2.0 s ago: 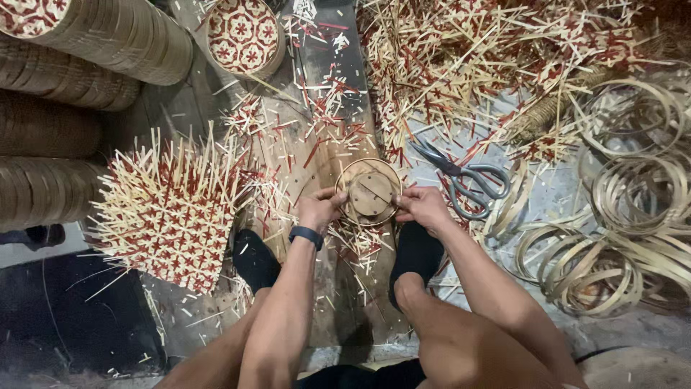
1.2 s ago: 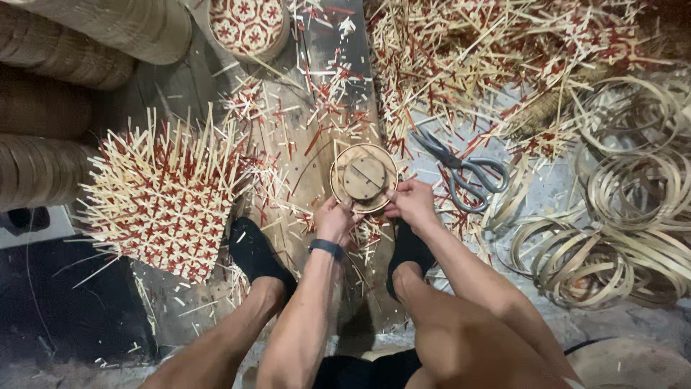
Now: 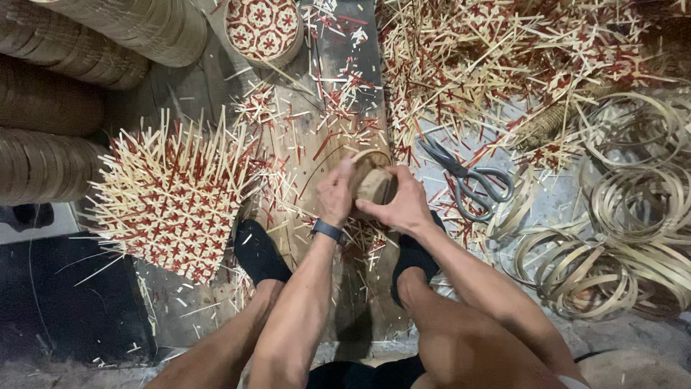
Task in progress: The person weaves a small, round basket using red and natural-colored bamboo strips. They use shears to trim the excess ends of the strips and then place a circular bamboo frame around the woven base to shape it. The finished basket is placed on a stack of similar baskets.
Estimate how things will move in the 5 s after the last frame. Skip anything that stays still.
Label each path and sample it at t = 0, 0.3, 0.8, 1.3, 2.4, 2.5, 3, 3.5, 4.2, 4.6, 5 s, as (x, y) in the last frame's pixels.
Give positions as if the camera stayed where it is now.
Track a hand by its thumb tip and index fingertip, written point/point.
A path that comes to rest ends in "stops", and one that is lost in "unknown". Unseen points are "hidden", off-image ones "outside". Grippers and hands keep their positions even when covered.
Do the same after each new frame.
round wooden mold: (375, 187) (402, 177) (398, 214) (400, 228) (367, 177) (364, 171) (363, 162) hidden hidden hidden hidden
small round woven basket: (362, 178) (324, 176) (335, 163) (253, 8) (258, 19) stops
red and natural woven bamboo basket base: (173, 205) (173, 205) (173, 205) (173, 205) (173, 205) (173, 205) (172, 206) (361, 169) (353, 162) (356, 157) (354, 156)
left hand: (345, 166)/(347, 158) (287, 175)/(300, 171) (326, 200)/(340, 184) (272, 70)/(279, 56) (341, 168)/(341, 161) (336, 170)/(330, 157) (237, 202)/(224, 195) (373, 214)/(391, 194) (328, 180)/(317, 180) (350, 211)/(358, 168) (340, 203)/(351, 167)
right hand: (363, 206)/(389, 171) (420, 193)/(409, 175) (415, 229)/(404, 206) (415, 240)/(406, 213) (393, 182)/(382, 173) (393, 170)/(384, 171) (396, 194)/(391, 195) (419, 182)/(410, 174) (385, 180)/(388, 165) (380, 178)/(386, 165) (412, 173)/(411, 177)

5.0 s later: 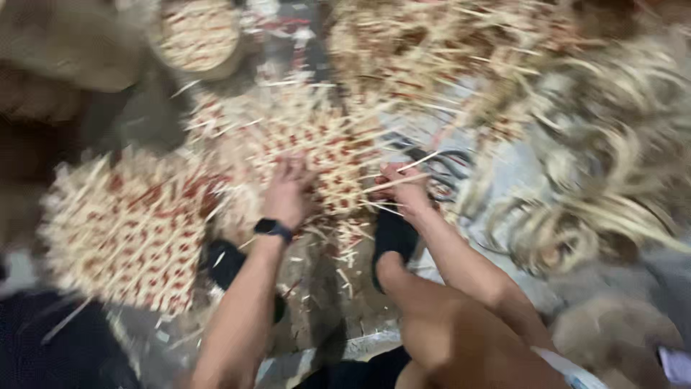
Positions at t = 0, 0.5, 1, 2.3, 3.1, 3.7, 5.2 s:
red and natural woven bamboo basket base: (318, 157) (303, 156) (300, 158) (315, 168) stops
thin bamboo hoop: hidden hidden (498, 224) (360, 274) (287, 156) (307, 199) (317, 163)
left hand: (315, 205)/(319, 168) (305, 209)/(305, 167) (306, 212)/(302, 169) (258, 140)/(304, 191) (211, 134)/(236, 138) (255, 130)/(257, 149) (289, 162)/(282, 161)
right hand: (380, 165)/(380, 168) (468, 201)/(483, 195) (490, 188)/(494, 190) (311, 208)/(300, 194) (357, 105)/(337, 121) (351, 119)/(347, 149) (348, 141)/(351, 135)

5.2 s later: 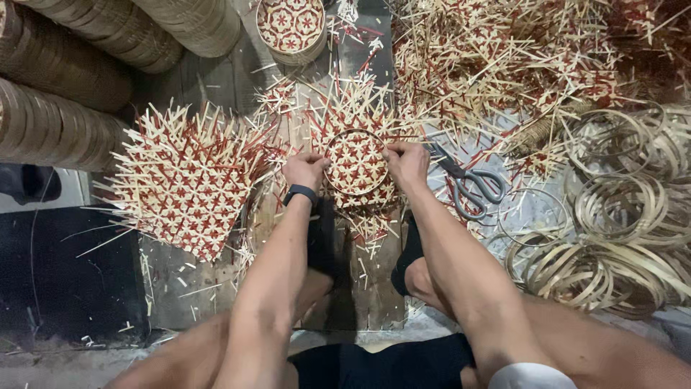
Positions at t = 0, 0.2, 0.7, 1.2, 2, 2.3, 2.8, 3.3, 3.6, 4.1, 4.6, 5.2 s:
round wooden mold: hidden hidden hidden hidden hidden hidden hidden hidden hidden (368, 178) (359, 163) (367, 173)
red and natural woven bamboo basket base: (356, 160) (356, 160) (356, 160) (366, 153) (363, 165) (362, 165) (354, 170) (361, 161) (379, 133) (377, 176) (366, 153) (370, 164)
large metal shears: (462, 177) (462, 177) (462, 177) (462, 177) (462, 177) (462, 177) (462, 177) (462, 177) (462, 177) (451, 181) (455, 218) (415, 182)
left hand: (327, 159)/(321, 157) (329, 162)/(322, 159) (332, 164)/(326, 154) (361, 139)/(361, 129) (364, 141)/(359, 147) (361, 137)/(350, 137) (332, 159)/(330, 172) (343, 152)/(334, 146) (368, 156)/(366, 147) (361, 209)/(367, 169) (373, 185)/(364, 151) (385, 192)/(371, 164)
right hand: (386, 151)/(389, 146) (388, 154)/(391, 149) (389, 154)/(393, 150) (363, 192)/(364, 211) (384, 155)/(389, 163) (387, 141)/(391, 146) (334, 143)/(354, 146) (425, 96)/(434, 100) (519, 151)/(525, 151) (456, 207)/(470, 195) (452, 237)/(470, 237) (424, 203)/(442, 194)

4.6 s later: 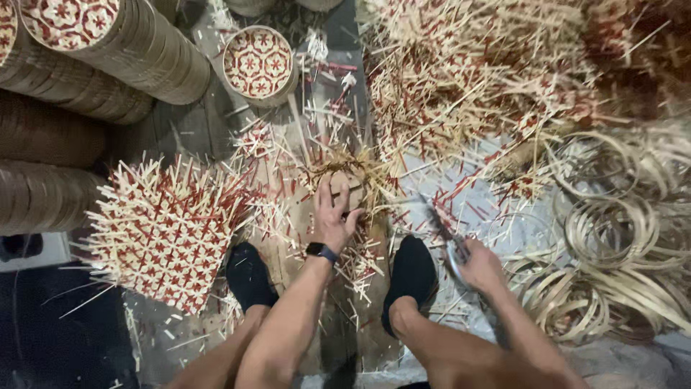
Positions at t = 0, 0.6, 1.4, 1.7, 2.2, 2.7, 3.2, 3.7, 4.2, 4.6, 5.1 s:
round wooden mold: (345, 191) (355, 200) (358, 202) (359, 201) (361, 204) (363, 212) (362, 213) (355, 211) stops
red and natural woven bamboo basket base: (348, 189) (355, 196) (358, 201) (359, 201) (360, 204) (361, 212) (360, 213) (354, 211) stops
large metal shears: (448, 238) (403, 206) (401, 191) (412, 196) (404, 193) (396, 192) stops
left hand: (361, 211)/(348, 180) (375, 217)/(358, 190) (363, 225)/(361, 198) (373, 216)/(340, 187) (375, 215)/(349, 184) (372, 230)/(364, 192) (372, 228)/(360, 197) (361, 235)/(366, 206) (359, 224)/(341, 194) (364, 228)/(345, 191) (369, 229)/(353, 194)
right hand: (447, 256)/(465, 253) (416, 225)/(434, 213) (413, 206)/(431, 186) (421, 209)/(444, 194) (420, 203)/(440, 189) (410, 204)/(423, 180) (425, 209)/(438, 209) (428, 208)/(439, 200) (424, 213)/(435, 201) (424, 215)/(428, 201) (413, 209)/(423, 196)

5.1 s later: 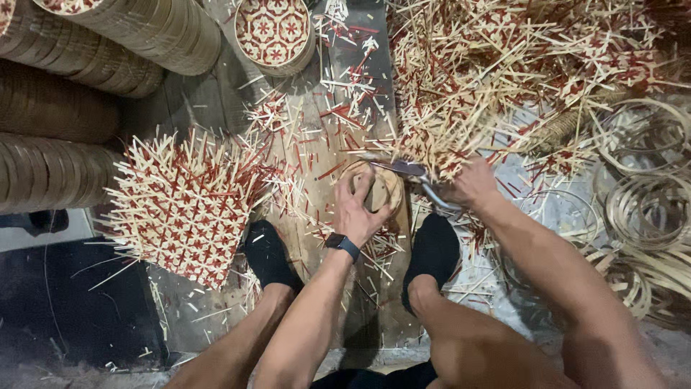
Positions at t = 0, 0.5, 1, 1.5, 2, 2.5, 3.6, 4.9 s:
round wooden mold: (375, 190) (374, 194) (370, 197) (381, 205) (379, 203) (377, 192) (392, 213) (409, 217)
red and natural woven bamboo basket base: (373, 191) (373, 194) (371, 198) (379, 205) (380, 204) (378, 195) (389, 204) (350, 182)
thin bamboo hoop: hidden hidden (371, 198) (379, 205) (380, 204) (378, 195) (389, 204) (350, 182)
large metal shears: (417, 173) (432, 180) (484, 153) stops
left hand: (388, 207)/(371, 171) (380, 220)/(385, 178) (349, 167)/(348, 166) (379, 170)/(371, 169) (350, 197)/(342, 192) (343, 194)/(342, 190) (379, 210)/(383, 194) (327, 201)/(327, 198)
right hand: (434, 186)/(445, 172) (444, 192)/(467, 182) (467, 192)/(496, 166) (401, 190)/(405, 191) (497, 117)/(499, 115) (409, 199)/(406, 200) (401, 203)/(393, 191) (419, 226)/(421, 208)

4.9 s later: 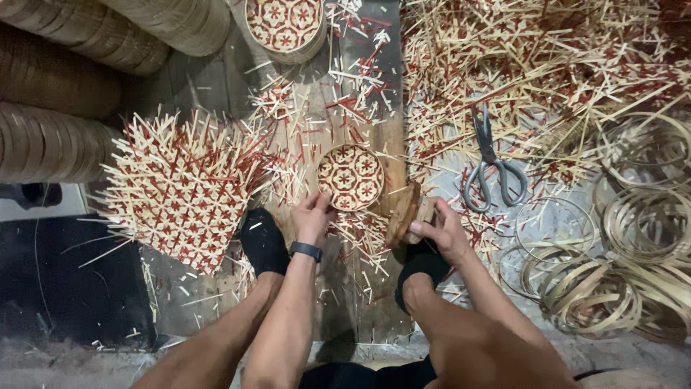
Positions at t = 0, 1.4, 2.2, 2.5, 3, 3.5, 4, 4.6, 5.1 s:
round wooden mold: (407, 215) (415, 225) (371, 198) (364, 198) stops
red and natural woven bamboo basket base: (350, 177) (284, 13) (285, 9) (285, 9) (285, 9) (301, 25) stops
thin bamboo hoop: (350, 177) (284, 13) (285, 9) (285, 9) (285, 9) (301, 25) stops
left hand: (326, 194)/(325, 192) (296, 74)/(304, 60) (352, 179)/(349, 172) (309, 151)/(298, 143) (271, 39)/(257, 32) (269, 33)/(277, 37) (267, 26)/(273, 35) (270, 40)/(281, 49) (273, 45)/(279, 50)
right hand: (416, 225)/(420, 207) (434, 237)/(425, 219) (398, 194)/(395, 187) (410, 187)/(413, 171) (375, 35)/(368, 14) (348, 20)/(349, 13) (346, 23)/(348, 26) (343, 20)/(347, 31) (344, 12)/(340, 24)

